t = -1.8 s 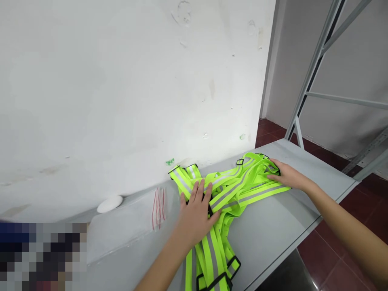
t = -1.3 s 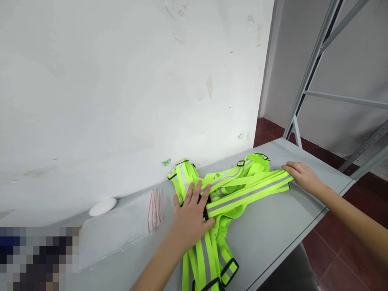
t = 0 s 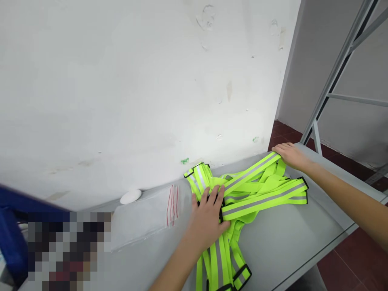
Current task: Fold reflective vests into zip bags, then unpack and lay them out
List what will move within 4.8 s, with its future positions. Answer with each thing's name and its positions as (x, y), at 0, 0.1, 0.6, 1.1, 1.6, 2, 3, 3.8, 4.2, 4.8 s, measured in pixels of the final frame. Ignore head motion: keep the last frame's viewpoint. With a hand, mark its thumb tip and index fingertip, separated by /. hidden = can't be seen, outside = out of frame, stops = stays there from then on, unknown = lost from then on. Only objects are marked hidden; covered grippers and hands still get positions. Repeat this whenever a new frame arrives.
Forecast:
neon yellow reflective strap vest: (236, 206) (236, 206) (236, 204) (236, 204) (237, 202) (236, 204) (246, 202) (241, 202) (240, 201) (238, 204)
left hand: (222, 219)/(224, 187) (223, 218)/(224, 188) (223, 216)/(223, 186) (221, 218)/(222, 186) (222, 218)/(221, 183) (223, 220)/(223, 187) (262, 163)/(259, 159) (254, 163)/(255, 159) (244, 166)/(244, 170) (232, 197)/(226, 178)
right hand: (281, 153)/(271, 153) (280, 153)/(271, 153) (277, 148)/(278, 154) (275, 141)/(274, 146) (277, 138)/(274, 142) (274, 145)/(273, 150) (261, 149)/(260, 152) (254, 157)/(255, 156) (264, 149)/(265, 153) (277, 142)/(275, 149)

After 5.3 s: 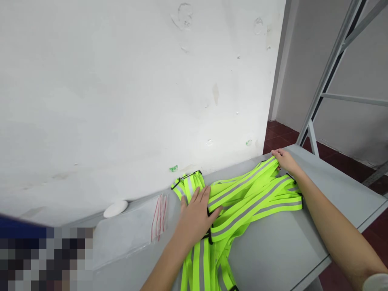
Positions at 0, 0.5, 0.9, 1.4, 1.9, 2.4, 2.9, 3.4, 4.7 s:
left hand: (221, 206)/(211, 186) (218, 211)/(217, 188) (224, 230)/(215, 200) (230, 229)/(218, 200) (233, 225)/(219, 196) (230, 224)/(218, 199) (231, 230)/(220, 205) (228, 231)/(218, 201) (223, 222)/(221, 203)
right hand: (271, 151)/(273, 156) (266, 157)/(266, 154) (223, 207)/(217, 188) (255, 181)/(253, 168) (243, 181)/(242, 171) (217, 199)/(212, 185) (227, 189)/(227, 185) (240, 182)/(241, 172) (269, 201)/(265, 186)

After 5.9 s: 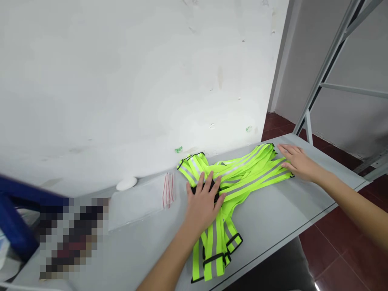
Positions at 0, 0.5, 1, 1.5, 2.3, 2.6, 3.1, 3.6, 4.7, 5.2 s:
neon yellow reflective strap vest: (232, 185) (232, 187) (228, 193) (224, 195) (219, 186) (216, 186) (215, 186) (214, 185) (213, 183) (221, 190)
left hand: (224, 193)/(222, 176) (226, 200)/(222, 179) (211, 227)/(217, 203) outside/(235, 263) (205, 182)/(195, 182) (200, 180)/(192, 181) (199, 191)/(212, 181) (200, 198)/(211, 180) (195, 185)/(196, 183) (208, 199)/(216, 189)
right hand: (280, 164)/(275, 147) (234, 180)/(232, 165) (240, 185)/(233, 174) (229, 197)/(222, 190) (214, 203)/(213, 192) (212, 214)/(202, 205) (218, 208)/(205, 201) (217, 206)/(209, 198) (215, 201)/(208, 199) (192, 168)/(202, 167)

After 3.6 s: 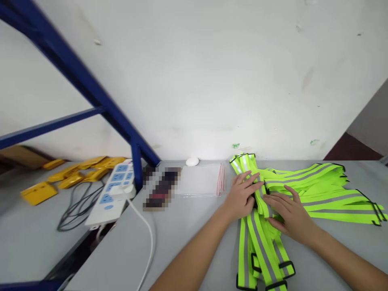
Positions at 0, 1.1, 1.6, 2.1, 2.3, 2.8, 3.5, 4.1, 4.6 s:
neon yellow reflective strap vest: (268, 191) (269, 188) (273, 198) (276, 199) (276, 197) (276, 199) (269, 188) (274, 191) (275, 190)
left hand: (250, 197)/(264, 184) (250, 183)/(249, 181) (259, 202)/(268, 195) (260, 205)/(272, 203) (258, 203)/(268, 203) (256, 200)/(268, 187) (257, 188)/(258, 196) (256, 198)/(261, 181) (260, 190)/(259, 197)
right hand: (268, 214)/(262, 202) (270, 208)/(261, 202) (244, 164)/(255, 167) (248, 157)/(251, 157) (255, 153)/(253, 150) (273, 174)/(262, 167) (265, 216)/(260, 200) (272, 202)/(275, 195) (277, 205)/(282, 197)

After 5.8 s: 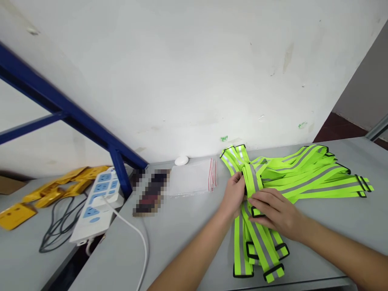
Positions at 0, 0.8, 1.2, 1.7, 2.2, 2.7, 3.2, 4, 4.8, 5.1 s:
neon yellow reflective strap vest: (257, 179) (256, 178) (255, 178) (256, 182) (285, 195) (312, 208) (327, 212) (322, 219) (316, 202) (310, 210)
left hand: (252, 172)/(251, 176) (244, 173)/(252, 177) (252, 173)/(246, 176) (250, 172)/(247, 170) (268, 198)/(271, 184) (294, 216)/(298, 207) (308, 212)/(310, 210) (310, 211)/(314, 195) (301, 188)/(312, 187) (296, 170)/(312, 172)
right hand: (254, 224)/(247, 203) (259, 199)/(245, 197) (262, 197)/(247, 190) (267, 204)/(250, 198) (307, 209)/(291, 200) (330, 224)/(319, 213) (343, 227)/(334, 208) (318, 226)/(314, 221) (341, 225)/(332, 213) (326, 233)/(319, 224)

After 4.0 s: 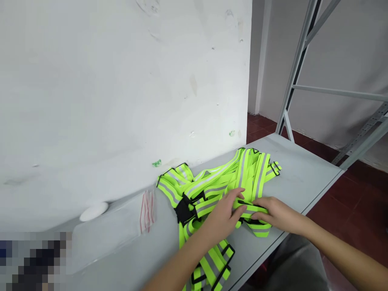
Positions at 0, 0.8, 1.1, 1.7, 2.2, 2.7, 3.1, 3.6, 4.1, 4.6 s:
neon yellow reflective strap vest: (253, 209) (243, 198) (242, 206) (226, 183) (211, 174) (210, 187) (218, 189) (218, 186) (222, 180) (222, 181)
left hand: (243, 207)/(245, 191) (235, 190)/(242, 185) (229, 175)/(242, 172) (206, 204)/(216, 173) (189, 211)/(213, 187) (148, 213)/(161, 191) (213, 205)/(203, 181) (219, 204)/(215, 189) (228, 159)/(230, 162) (220, 160)/(223, 166)
right hand: (251, 216)/(251, 213) (257, 209)/(249, 202) (252, 221)/(245, 217) (234, 184)/(229, 180) (218, 137)/(220, 140) (242, 154)/(242, 157) (241, 158)/(243, 158) (242, 156)/(242, 154) (240, 165)/(236, 162) (233, 172)/(224, 168)

